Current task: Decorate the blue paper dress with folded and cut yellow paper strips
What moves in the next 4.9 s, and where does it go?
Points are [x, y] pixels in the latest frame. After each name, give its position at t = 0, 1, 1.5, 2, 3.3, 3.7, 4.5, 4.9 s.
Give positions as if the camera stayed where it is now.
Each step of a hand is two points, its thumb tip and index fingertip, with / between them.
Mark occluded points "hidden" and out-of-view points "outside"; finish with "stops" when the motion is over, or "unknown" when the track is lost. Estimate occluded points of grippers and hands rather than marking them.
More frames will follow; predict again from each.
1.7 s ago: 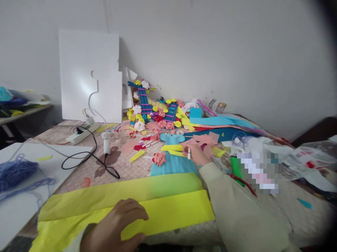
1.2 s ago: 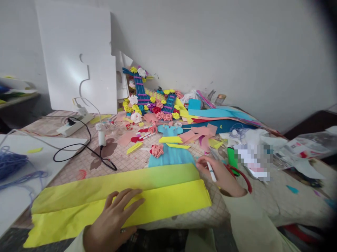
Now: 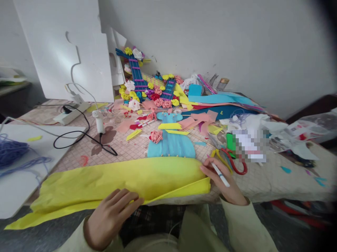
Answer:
large yellow paper sheet: [124, 183] [130, 192] [137, 178] [136, 167] [137, 168] [138, 172] [140, 168] [141, 165]
white marker with pink tip: [220, 174] [212, 175] [218, 172] [211, 156] [217, 151] [208, 152] [210, 152] [207, 154]
left hand: [132, 209]/[144, 202] [132, 214]/[140, 215] [125, 193]/[137, 190] [123, 184]/[137, 179] [119, 208]/[133, 189] [126, 205]/[137, 185] [107, 193]/[126, 183] [113, 195]/[121, 188]
right hand: [203, 167]/[206, 168] [199, 169]/[202, 168] [201, 162]/[204, 160] [195, 148]/[198, 147] [200, 143]/[204, 142] [195, 146]/[197, 147] [199, 146]/[200, 144] [196, 149]/[196, 145]

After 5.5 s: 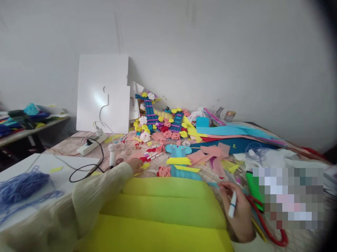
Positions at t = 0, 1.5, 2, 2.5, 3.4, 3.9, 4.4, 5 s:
white marker with pink tip: [233, 204] [235, 209] [228, 205] [225, 205] [222, 193] [215, 194] [212, 194] [211, 194]
folded yellow paper strip: [145, 166] [197, 189] [194, 186] [192, 188] [193, 184] [192, 186] [190, 185] [189, 186]
left hand: [146, 168]/[144, 166] [193, 181]/[193, 178] [193, 187]/[193, 182] [193, 192]/[194, 183] [186, 186]/[189, 179] [185, 189]/[187, 189] [181, 193]/[185, 188] [184, 197]/[186, 191]
right hand: [221, 189]/[221, 186] [209, 192]/[211, 184] [204, 190]/[207, 183] [203, 190]/[205, 184] [205, 185]/[206, 180] [199, 186]/[201, 182] stops

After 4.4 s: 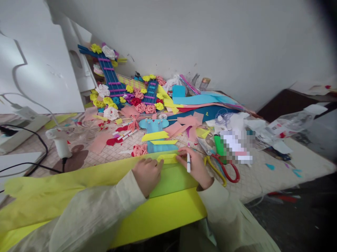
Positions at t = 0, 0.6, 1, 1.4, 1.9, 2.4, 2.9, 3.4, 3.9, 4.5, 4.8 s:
white marker with pink tip: [189, 162] [187, 162] [185, 161] [181, 160] [181, 160] [179, 157] [177, 156] [176, 155] [176, 155] stops
right hand: [177, 157]/[178, 153] [176, 158]/[176, 153] [175, 158]/[172, 152] [174, 157]/[166, 153] [172, 157]/[166, 153] [172, 152]/[166, 149] stops

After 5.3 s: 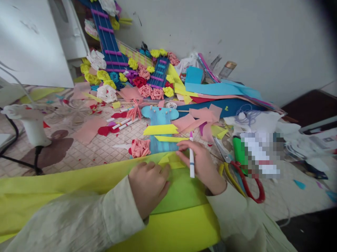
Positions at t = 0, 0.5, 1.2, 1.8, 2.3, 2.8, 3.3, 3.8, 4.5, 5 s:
white marker with pink tip: [192, 162] [190, 163] [207, 168] [258, 219] hidden hidden outside [235, 241] [228, 178] [228, 179]
folded yellow paper strip: [172, 160] [171, 162] [178, 167] [193, 180] outside hidden outside [175, 207] [102, 108] hidden
left hand: [167, 181]/[168, 170] [166, 180]/[168, 170] [168, 172]/[179, 148] [174, 198]/[194, 177] outside/[203, 242] unknown
right hand: [179, 153]/[177, 147] [176, 156]/[174, 150] [183, 164]/[182, 150] [211, 193]/[211, 176] unknown

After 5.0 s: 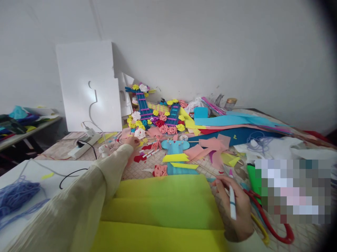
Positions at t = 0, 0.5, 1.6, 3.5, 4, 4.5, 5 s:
white marker with pink tip: [232, 202] [232, 201] [222, 223] [229, 185] [228, 185] [228, 186] [250, 184]
left hand: [142, 142]/[142, 140] [142, 143]/[141, 140] [192, 193]/[187, 196] unknown
right hand: [216, 183]/[216, 180] [217, 183]/[216, 180] [195, 198]/[189, 200] [214, 169]/[213, 166] [213, 169]/[213, 166] [213, 170]/[213, 167] [240, 164]/[222, 159]

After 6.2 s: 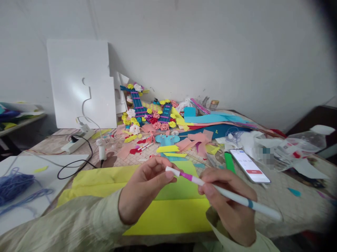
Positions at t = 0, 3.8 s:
large yellow paper sheet: [150, 206] [130, 215]
right hand: [204, 185]/[204, 184] [183, 190]/[181, 192]

